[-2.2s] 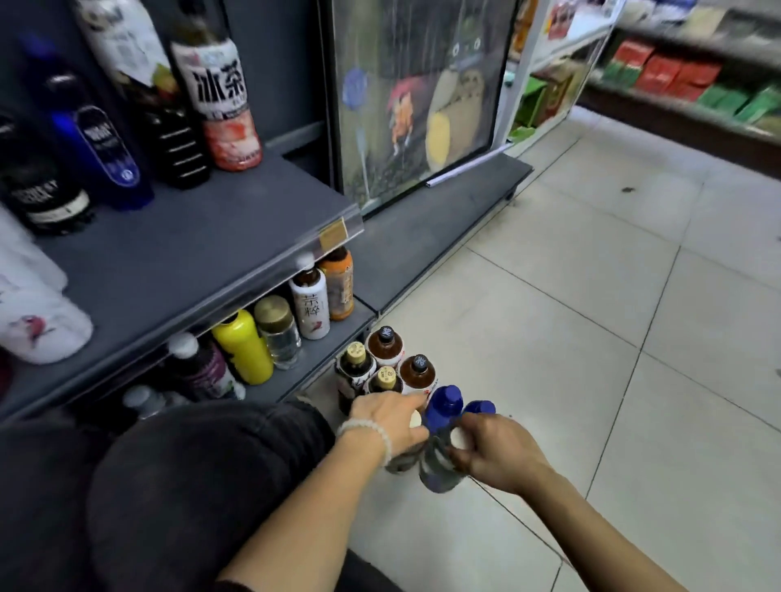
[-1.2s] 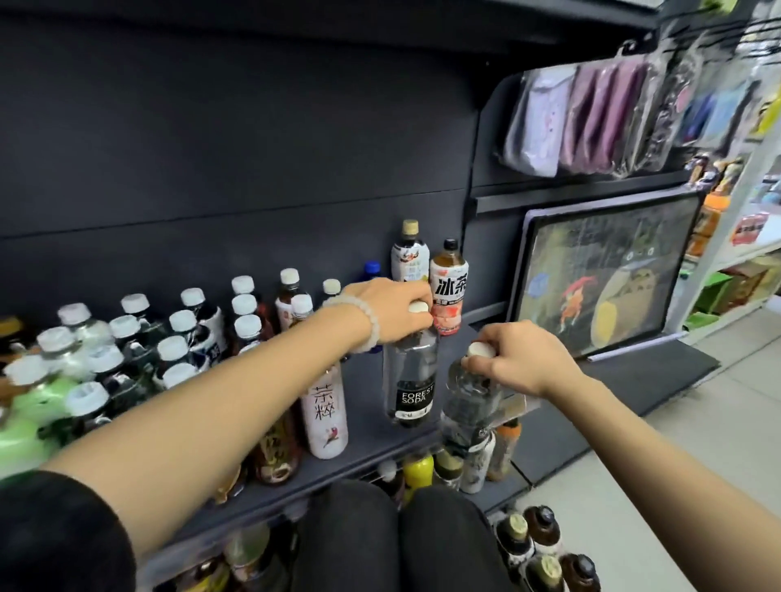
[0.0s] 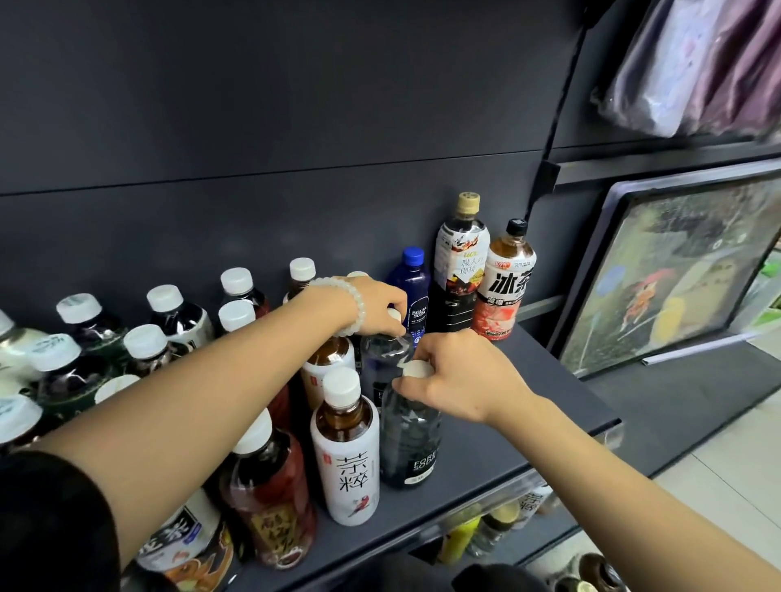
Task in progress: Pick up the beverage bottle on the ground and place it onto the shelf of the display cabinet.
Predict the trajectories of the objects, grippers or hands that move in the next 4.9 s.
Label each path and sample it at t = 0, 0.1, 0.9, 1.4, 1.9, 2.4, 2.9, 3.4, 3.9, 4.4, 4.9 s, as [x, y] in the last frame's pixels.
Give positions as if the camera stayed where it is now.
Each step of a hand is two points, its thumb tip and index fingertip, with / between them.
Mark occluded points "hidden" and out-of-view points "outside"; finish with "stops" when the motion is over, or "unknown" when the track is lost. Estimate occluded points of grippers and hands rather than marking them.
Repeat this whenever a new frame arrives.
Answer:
blue Bolsa Soda bottle: outside outside outside outside outside outside outside outside outside [562, 432] [440, 341]
blue Bolsa Soda bottle: outside outside outside outside outside outside outside outside outside [637, 524] [486, 377]
left hand: [403, 322]/[397, 318] [406, 323]/[398, 318] [410, 308]/[396, 300] [557, 473]/[517, 427] outside outside outside outside outside [639, 358]/[613, 351] [474, 293]/[464, 287]
right hand: [395, 378]/[422, 374] [395, 376]/[424, 374] [423, 372]/[433, 363] [638, 553]/[627, 491] outside outside outside outside outside [664, 463]/[682, 461] [488, 318]/[499, 317]

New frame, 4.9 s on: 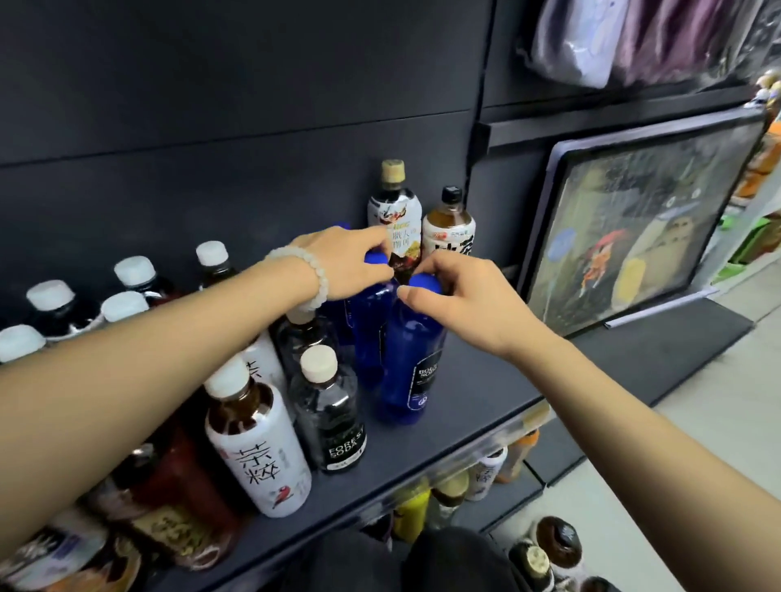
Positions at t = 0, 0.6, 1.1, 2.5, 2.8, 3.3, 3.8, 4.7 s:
blue Bolsa Soda bottle: [412, 354] [397, 373] stops
gold-capped coffee bottle: [532, 568] [532, 568] [532, 568] [532, 568] [532, 584] outside outside [499, 318]
gold-capped coffee bottle: outside outside outside outside outside outside outside [560, 391]
left hand: [393, 266]/[383, 261] [373, 272]/[372, 271] [372, 268]/[378, 247] [570, 580]/[543, 533] [551, 571]/[532, 538] [557, 588]/[530, 566] outside [545, 197]/[522, 197]
right hand: [398, 292]/[412, 290] [376, 315]/[390, 314] [385, 317]/[387, 296] outside outside/[579, 590] outside outside [588, 271]/[612, 264]

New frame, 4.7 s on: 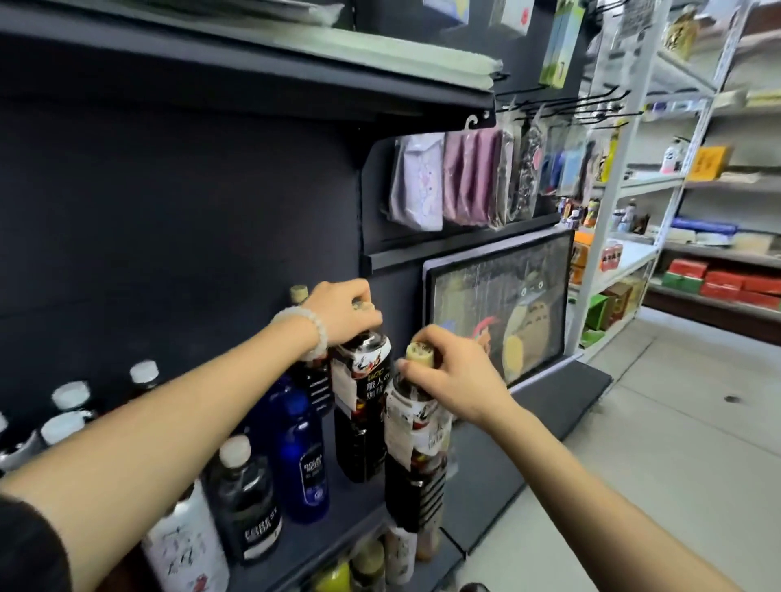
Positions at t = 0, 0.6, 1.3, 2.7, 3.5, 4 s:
gold-capped coffee bottle: [361, 397] [320, 356] [324, 344] stops
gold-capped coffee bottle: [416, 446] [354, 410] [354, 421] stops
black-capped iced tea bottle: hidden hidden hidden outside outside [483, 538]
left hand: [378, 317]/[363, 319] [335, 321]/[326, 320] [312, 342]/[302, 335] outside/[478, 574] outside/[488, 581] [502, 479]/[492, 464]
right hand: [397, 361]/[412, 355] [330, 341]/[346, 334] [362, 376]/[375, 354] outside outside [567, 528]/[584, 530]

